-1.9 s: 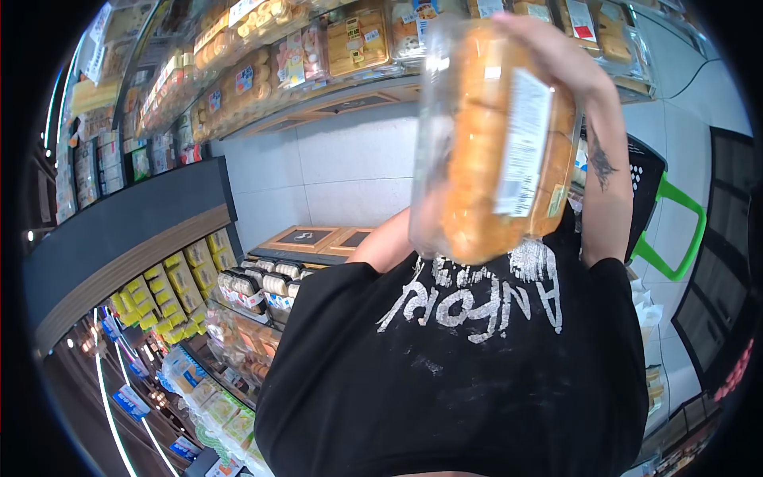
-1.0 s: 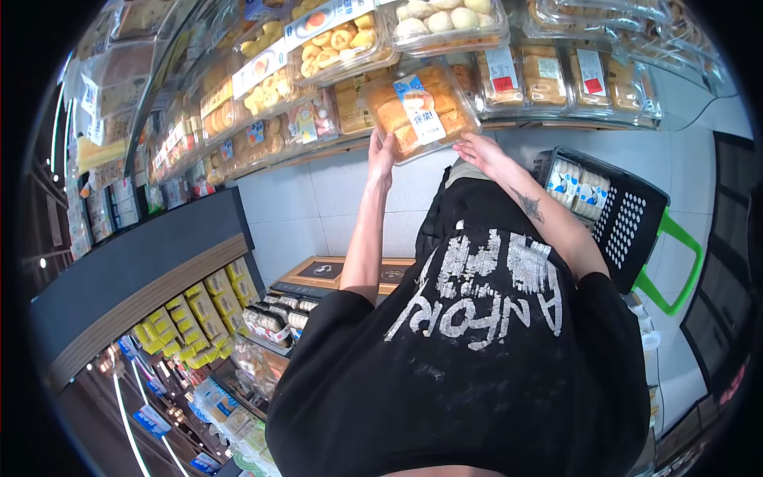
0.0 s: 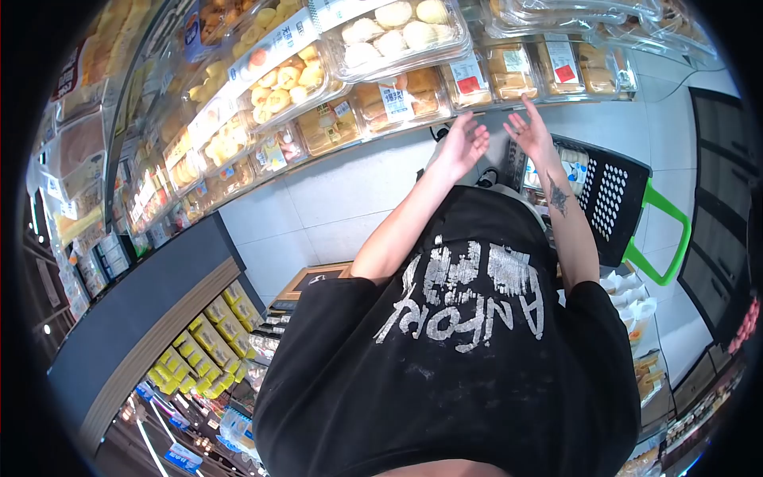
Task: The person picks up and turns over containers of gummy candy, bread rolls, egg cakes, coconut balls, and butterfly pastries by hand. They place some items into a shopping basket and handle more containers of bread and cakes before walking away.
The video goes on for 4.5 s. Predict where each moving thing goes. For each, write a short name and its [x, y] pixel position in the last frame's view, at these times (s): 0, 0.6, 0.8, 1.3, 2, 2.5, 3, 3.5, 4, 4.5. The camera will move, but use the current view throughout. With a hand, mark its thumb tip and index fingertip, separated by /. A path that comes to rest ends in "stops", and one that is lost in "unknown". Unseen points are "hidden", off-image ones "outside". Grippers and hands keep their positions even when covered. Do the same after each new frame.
clear box of raisin pastries with red-white label: [491, 75] [500, 101] [513, 139] [497, 221] [523, 232] [510, 116] [504, 77] [494, 74] stops
black shopping basket with green handle: [590, 197] [590, 197] [590, 197] [590, 197] [590, 197] [590, 197] [590, 197] [590, 197] [590, 197] [573, 212]
left hand: [464, 111]/[471, 118] [469, 136]/[459, 133] [461, 144]/[475, 145] [507, 208]/[537, 223] [512, 233]/[539, 240] [487, 118]/[475, 110] [481, 94]/[457, 81] [484, 99]/[478, 91] [488, 161]/[482, 157] [525, 187]/[531, 175]
right hand: [523, 99]/[519, 104] [534, 130]/[532, 126] [536, 178]/[541, 168] [608, 222]/[602, 189] [615, 198]/[583, 171] [553, 153]/[540, 141] [541, 92]/[535, 92] [522, 88]/[529, 98] [517, 194]/[522, 192] [506, 228]/[523, 227]

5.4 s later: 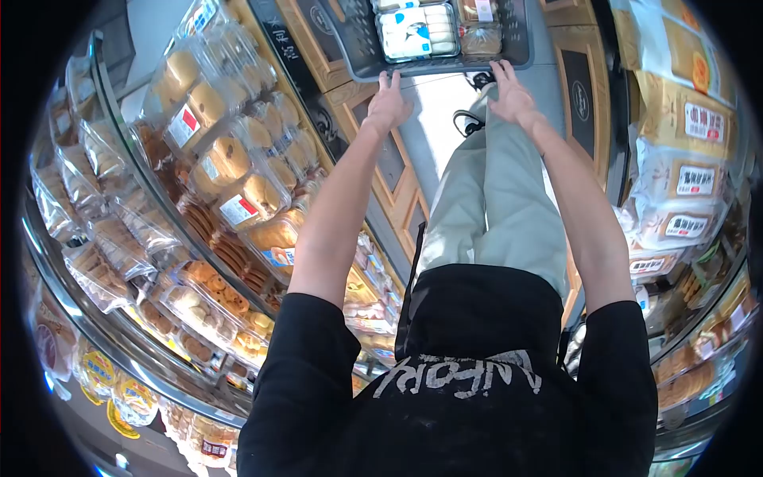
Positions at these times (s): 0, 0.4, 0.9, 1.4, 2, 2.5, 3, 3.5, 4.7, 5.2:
black shopping basket with green handle: [435, 18] [442, 45] [491, 84] stops
clear box of egg cakes with orange label: hidden hidden hidden [688, 389] [688, 389] [685, 397] [657, 430] [663, 424] [685, 390] [685, 390]
left hand: [408, 104]/[393, 73] [441, 161]/[434, 128] [493, 241]/[492, 229] [528, 266]/[524, 258] [657, 407]/[665, 397] [676, 415]/[678, 412] [638, 466]/[646, 467] [649, 457]/[652, 453] outside outside
right hand: [495, 99]/[496, 62] [524, 146]/[530, 113] [540, 276]/[546, 265] [515, 324]/[513, 320] [616, 412]/[627, 400] [637, 436]/[652, 416] [629, 452]/[647, 425] [628, 446]/[642, 427] [634, 410]/[644, 403] [624, 404]/[632, 395]

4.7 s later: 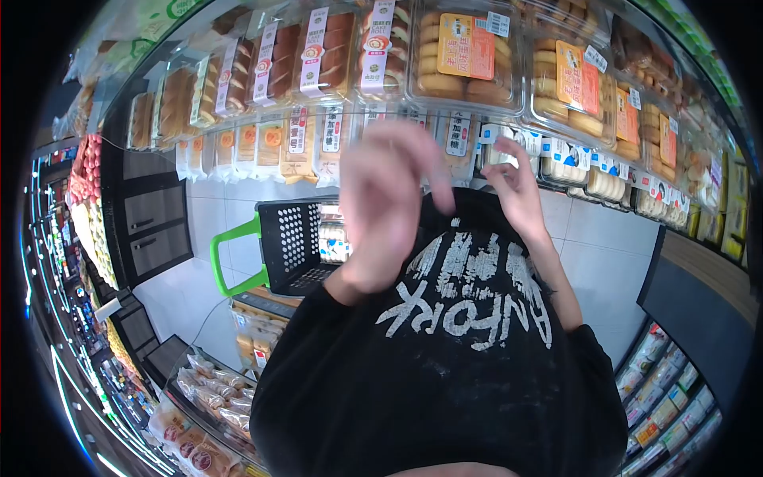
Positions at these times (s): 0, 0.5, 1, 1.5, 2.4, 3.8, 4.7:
clear box of egg cakes with orange label: [570, 86] [570, 86] [570, 86] [581, 124] [589, 131] [620, 119] [620, 119]
left hand: [391, 224]/[389, 198] outside [535, 148]/[543, 142] [546, 156]/[537, 156] [547, 167]/[544, 164] [438, 193]/[436, 191] [454, 209]/[456, 222]
right hand: [486, 170]/[496, 143] [478, 192]/[480, 174] [597, 156]/[582, 142] [598, 182]/[587, 174] [612, 185]/[604, 170] [529, 196]/[535, 195] [553, 230]/[557, 235]

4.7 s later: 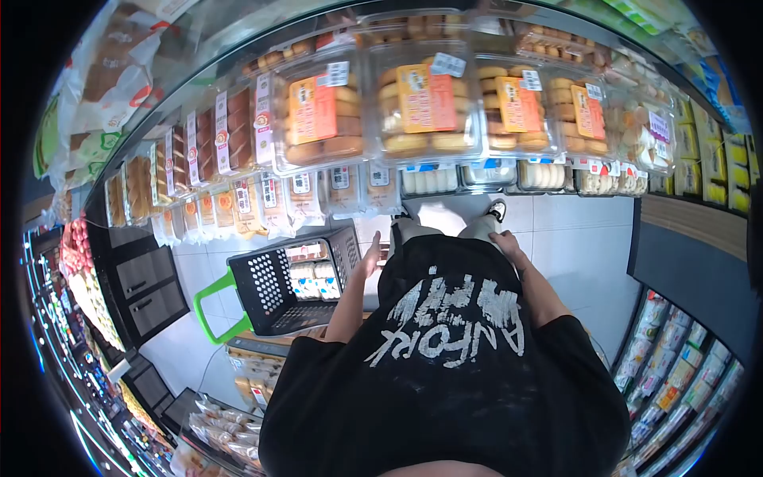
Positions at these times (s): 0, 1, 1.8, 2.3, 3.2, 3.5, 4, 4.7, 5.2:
clear box of pastel cakes with purple label: [647, 134] [650, 135] [662, 195] [654, 185] [646, 127] [644, 133] stops
box of speckled cakes with white-red sleeve: [594, 176] [594, 176] [594, 176] [594, 176] [594, 176] [594, 176] [595, 175] [547, 283] [533, 327]
left hand: [383, 238]/[391, 248] [651, 171]/[635, 158] [648, 204]/[651, 191] [642, 198]/[643, 181] [648, 161]/[637, 139] [618, 191]/[613, 183] [600, 183]/[573, 176] [535, 331]/[523, 293] [500, 368]/[481, 342]
right hand: [490, 235]/[500, 237] [681, 177]/[671, 165] [678, 208]/[673, 177] [657, 209]/[661, 183] [672, 157]/[660, 153] [649, 189]/[644, 186] [613, 189]/[605, 191] [568, 316]/[561, 284] [530, 371]/[533, 338]

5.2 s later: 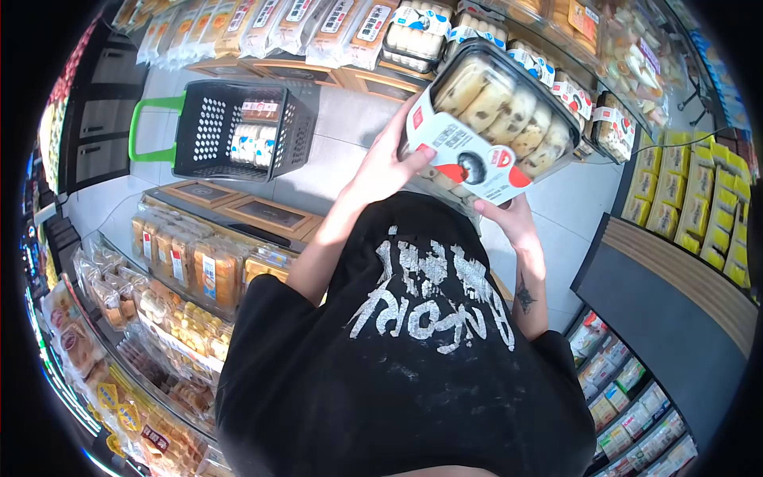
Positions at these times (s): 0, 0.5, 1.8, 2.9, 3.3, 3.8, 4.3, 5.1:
box of speckled cakes with white-red sleeve: [491, 131] [477, 133] [493, 158] [591, 102] [580, 101] stops
left hand: [434, 152]/[417, 99] [427, 173]/[410, 105] [471, 180]/[468, 155] [571, 95]/[558, 86] [429, 157]/[427, 160] [387, 201]/[384, 200] [314, 176]/[322, 178] outside
right hand: [475, 203]/[486, 164] [473, 198]/[485, 165] [501, 202]/[517, 175] [583, 135]/[573, 137] [543, 170]/[541, 169] [484, 151]/[488, 147] [428, 114]/[428, 118] outside

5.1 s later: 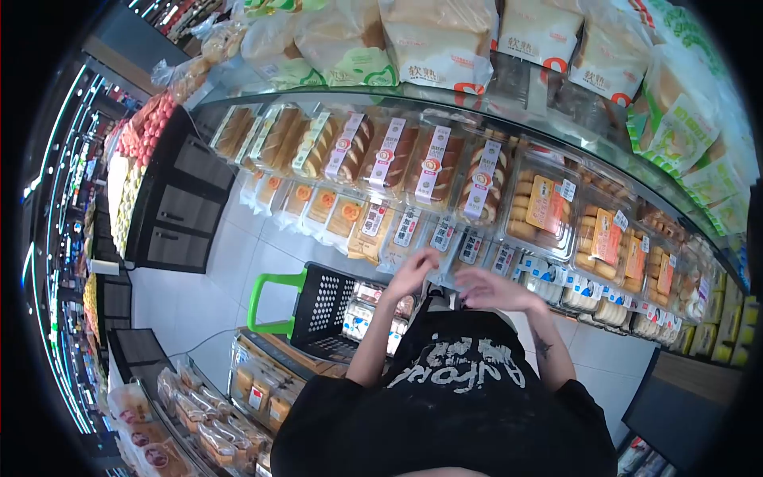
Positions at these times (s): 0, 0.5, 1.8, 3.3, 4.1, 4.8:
white-orange bag of sliced bread: [439, 38] [453, 37] [535, 201] [466, 249] [474, 260] [520, 199]
left hand: [432, 260]/[436, 256] [432, 82]/[417, 64] [474, 271]/[477, 197] [428, 262]/[442, 240] [416, 228]/[431, 226] [482, 235]/[470, 129]
right hand: [471, 300]/[462, 275] [456, 87]/[499, 31] [495, 259]/[515, 222] [492, 279]/[519, 232] [517, 288]/[490, 259] [481, 280]/[496, 244]

